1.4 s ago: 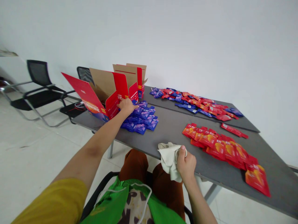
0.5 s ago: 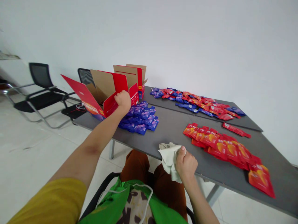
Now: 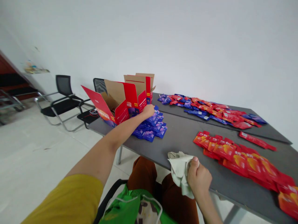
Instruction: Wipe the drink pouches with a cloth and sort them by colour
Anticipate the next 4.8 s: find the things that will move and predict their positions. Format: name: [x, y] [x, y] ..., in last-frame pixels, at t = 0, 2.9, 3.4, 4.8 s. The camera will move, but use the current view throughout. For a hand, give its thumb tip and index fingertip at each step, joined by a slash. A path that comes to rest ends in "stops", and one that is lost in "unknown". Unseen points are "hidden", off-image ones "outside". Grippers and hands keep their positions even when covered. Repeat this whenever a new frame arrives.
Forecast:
white cloth: [181, 171] hidden [181, 159] [184, 172]
blue drink pouch: hidden hidden [174, 122] [167, 148]
left hand: [155, 108]/[154, 109] [165, 102]/[164, 101] [174, 122]/[176, 121] [161, 159]/[166, 154]

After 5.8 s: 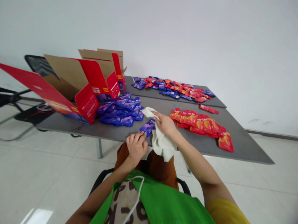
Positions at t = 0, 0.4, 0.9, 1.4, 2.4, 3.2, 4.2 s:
white cloth: [161, 138] [160, 145] [162, 136] [153, 147] [159, 150] stops
blue drink pouch: [148, 128] [147, 130] [150, 121] [153, 123] [150, 131] [153, 129] [153, 129]
left hand: [143, 139]/[147, 134] [147, 138]/[146, 133] [145, 125]/[146, 126] [146, 131]/[146, 130] [144, 132]/[147, 130] [140, 140]/[146, 132] [141, 139]/[146, 132]
right hand: [155, 119]/[153, 114] [159, 122]/[154, 119] [162, 120]/[160, 112] [150, 131]/[149, 125] [159, 126]/[152, 121] [156, 135]/[148, 130] [158, 136]/[150, 131]

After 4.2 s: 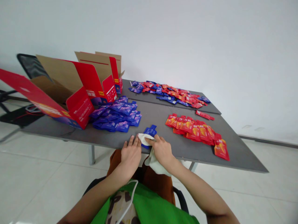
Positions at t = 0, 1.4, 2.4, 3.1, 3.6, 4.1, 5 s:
white cloth: [155, 158] [155, 155] [156, 154] [157, 143] [153, 141] [152, 144] [152, 145]
blue drink pouch: [149, 135] [147, 134] [111, 116] hidden hidden hidden hidden
left hand: [136, 146]/[141, 138] [147, 141]/[141, 133] [110, 120]/[112, 112] [115, 108]/[120, 107] [140, 103]/[143, 104] unknown
right hand: [154, 143]/[146, 137] [162, 134]/[160, 130] [163, 134]/[162, 131] [169, 113]/[167, 106] [143, 140]/[153, 126] [152, 138]/[159, 131] [156, 138]/[156, 133]

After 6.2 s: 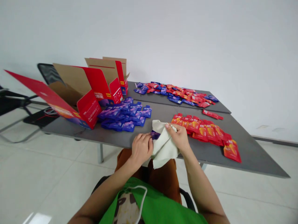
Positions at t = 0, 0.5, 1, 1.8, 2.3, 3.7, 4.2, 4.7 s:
white cloth: [163, 145] [158, 147] [158, 150] [158, 146] [159, 144] [145, 146] [152, 147] [149, 152]
blue drink pouch: [155, 135] [155, 133] [154, 132] [151, 129] hidden [155, 122] [147, 133] hidden
left hand: [150, 139]/[152, 134] [149, 142]/[153, 140] [143, 144]/[154, 138] [143, 144]/[152, 140] [143, 146]/[151, 141] [147, 132]/[149, 133] [146, 129]/[150, 132] unknown
right hand: [166, 126]/[163, 126] [155, 128]/[159, 126] [158, 134]/[159, 130] [155, 125]/[156, 122] [152, 134]/[151, 128] [145, 135]/[144, 127] [152, 135]/[149, 127] [150, 139]/[145, 135]

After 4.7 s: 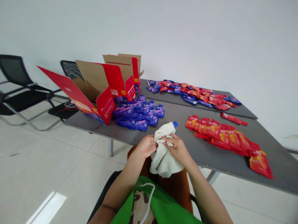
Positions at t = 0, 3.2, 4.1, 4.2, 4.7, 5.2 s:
white cloth: [164, 154] [177, 136] [183, 154] [181, 156] [179, 152] [171, 149]
blue drink pouch: hidden [199, 99] [170, 135] [170, 136] [176, 132] hidden
right hand: [165, 140]/[160, 136] [176, 146]/[173, 136] [196, 140]/[196, 134] [196, 140]/[196, 134] [192, 133]/[195, 127] [170, 131]/[174, 126]

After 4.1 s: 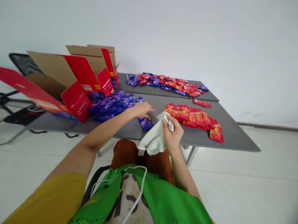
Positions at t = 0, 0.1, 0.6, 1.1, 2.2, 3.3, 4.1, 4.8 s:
white cloth: [156, 136] [155, 138] [154, 136] [150, 136] [155, 137] [164, 134] [144, 136] [147, 137]
blue drink pouch: [145, 123] [145, 124] [150, 119] hidden hidden [155, 118] [155, 118] [153, 115]
left hand: [150, 119]/[153, 114] [151, 117]/[153, 111] [150, 127]/[153, 119] unknown
right hand: [165, 122]/[166, 118] [165, 123]/[166, 118] [163, 118]/[166, 112] [148, 120]/[151, 116] [149, 114]/[151, 113] [167, 120]/[166, 116] [143, 122]/[142, 120] [142, 123]/[140, 121]

